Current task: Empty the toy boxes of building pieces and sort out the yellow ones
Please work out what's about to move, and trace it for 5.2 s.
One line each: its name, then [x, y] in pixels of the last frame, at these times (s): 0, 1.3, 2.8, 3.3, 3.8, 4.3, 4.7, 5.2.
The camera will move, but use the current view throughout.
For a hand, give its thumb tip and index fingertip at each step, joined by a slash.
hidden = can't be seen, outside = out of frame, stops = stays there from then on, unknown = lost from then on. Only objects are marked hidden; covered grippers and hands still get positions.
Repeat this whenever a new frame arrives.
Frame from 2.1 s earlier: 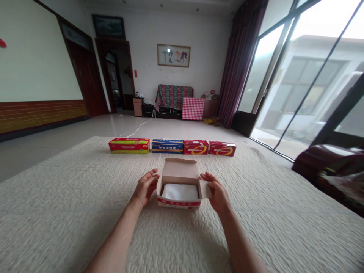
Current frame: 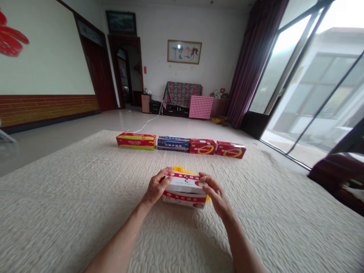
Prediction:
white and red cardboard box: [185, 190] [185, 190] [243, 167] [276, 174] [282, 176] stops
red box with yellow swirl: [230, 150] [230, 150] [230, 150] [230, 150] [230, 150] [233, 150] [240, 154] [196, 186]
left hand: [171, 177]/[174, 173] [166, 175]/[172, 173] [175, 166]/[174, 165] [186, 160]/[186, 159] [229, 154]/[235, 152] [230, 149]/[232, 151] [232, 155]/[232, 157] [186, 185]/[189, 188]
right hand: [204, 185]/[201, 182] [199, 189]/[198, 184] [258, 174]/[259, 170] [280, 175]/[285, 172] [240, 156]/[237, 147] [239, 152]/[237, 152] [243, 155]/[241, 158] [203, 186]/[202, 190]

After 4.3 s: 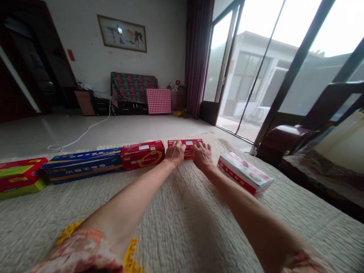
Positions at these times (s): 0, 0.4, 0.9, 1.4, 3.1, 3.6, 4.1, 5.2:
red box with yellow swirl: [187, 149] [190, 161] outside outside outside outside outside outside
left hand: [182, 150]/[185, 152] [177, 167]/[178, 170] outside outside outside outside outside/[44, 270] outside/[50, 247]
right hand: [194, 150]/[191, 151] [193, 164]/[193, 167] outside outside outside/[107, 242] outside/[106, 245] outside/[105, 248] [110, 263]/[126, 235]

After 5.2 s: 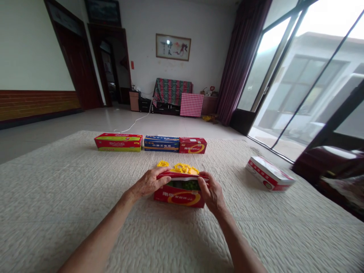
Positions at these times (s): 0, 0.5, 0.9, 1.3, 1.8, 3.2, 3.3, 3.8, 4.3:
red box with yellow swirl: [180, 190] [179, 190] [179, 190] [181, 191] [181, 191] [183, 175] stops
left hand: [170, 176]/[171, 169] [162, 165]/[162, 161] [160, 168]/[159, 156] [168, 179]/[159, 155] [152, 174]/[155, 170] [159, 172]/[164, 163] stops
right hand: [200, 177]/[199, 175] [205, 174]/[201, 173] [196, 185]/[202, 167] [211, 179]/[209, 173] [211, 183]/[206, 184] [206, 183]/[205, 170] stops

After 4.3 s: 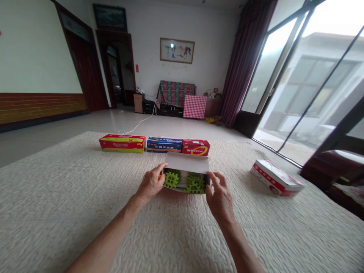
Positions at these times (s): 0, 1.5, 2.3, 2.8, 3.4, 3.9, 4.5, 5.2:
red box with yellow swirl: [185, 176] [187, 160] [186, 160] [189, 163] [191, 162] [184, 160] [189, 167] [182, 204]
green building pieces: [184, 181] [185, 189] [183, 189] [177, 186] stops
left hand: [161, 174]/[168, 164] [161, 169]/[167, 152] [162, 168]/[166, 153] [166, 165]/[169, 156] [167, 167]/[172, 157] [161, 163]/[164, 153] [165, 165]/[171, 154] [150, 201]/[161, 184]
right hand: [210, 186]/[207, 172] [205, 179]/[206, 162] [204, 176]/[206, 163] [205, 173]/[209, 163] [184, 185]/[182, 172] [186, 190]/[177, 181] [197, 176]/[194, 171] [203, 212]/[201, 212]

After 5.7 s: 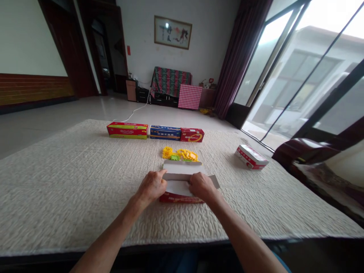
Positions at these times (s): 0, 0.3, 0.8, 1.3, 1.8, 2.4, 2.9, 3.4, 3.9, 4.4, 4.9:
red box with yellow swirl: [182, 186] [182, 183] [186, 179] [188, 178] [187, 179] [189, 178] [188, 179] [187, 179] [188, 180] [202, 172] [223, 153]
left hand: [160, 180]/[167, 170] [161, 178]/[167, 168] [166, 170]/[163, 164] [170, 167]/[171, 162] [168, 168]/[167, 154] [162, 159]/[163, 154] [170, 166]/[174, 164] [171, 165]/[175, 165] [172, 169]/[178, 168] [190, 170]/[193, 165] [214, 157]/[221, 151]
right hand: [192, 184]/[192, 186] [194, 180]/[194, 185] [207, 166]/[203, 163] [210, 168]/[207, 168] [204, 174]/[204, 163] [209, 169]/[204, 168] [204, 175]/[202, 174] [202, 177]/[201, 176] [200, 185]/[198, 179] [217, 177]/[213, 170] [237, 159]/[231, 152]

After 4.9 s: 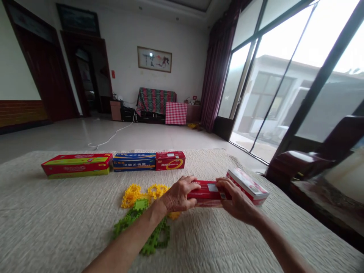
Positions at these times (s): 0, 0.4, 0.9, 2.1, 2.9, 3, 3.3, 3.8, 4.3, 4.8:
red box with yellow swirl: [206, 193] [195, 193] [203, 161] stops
red box with yellow swirl: [171, 160] [171, 160] [171, 160] [169, 182] [135, 268] [141, 252] [148, 229] [145, 247] [143, 250] [141, 252]
left hand: [194, 200]/[202, 190] [189, 195]/[196, 185] [161, 164]/[166, 163] [152, 182]/[156, 184] outside outside [119, 243]/[126, 247] [119, 269]/outside outside/[122, 251] outside/[125, 246]
right hand: [226, 199]/[216, 189] [208, 196]/[194, 182] [201, 166]/[198, 154] [181, 192]/[189, 170] outside/[168, 244] outside/[170, 234] [166, 248]/[172, 212] [170, 254]/[167, 223] [173, 259]/[162, 231] [171, 261]/[166, 244]

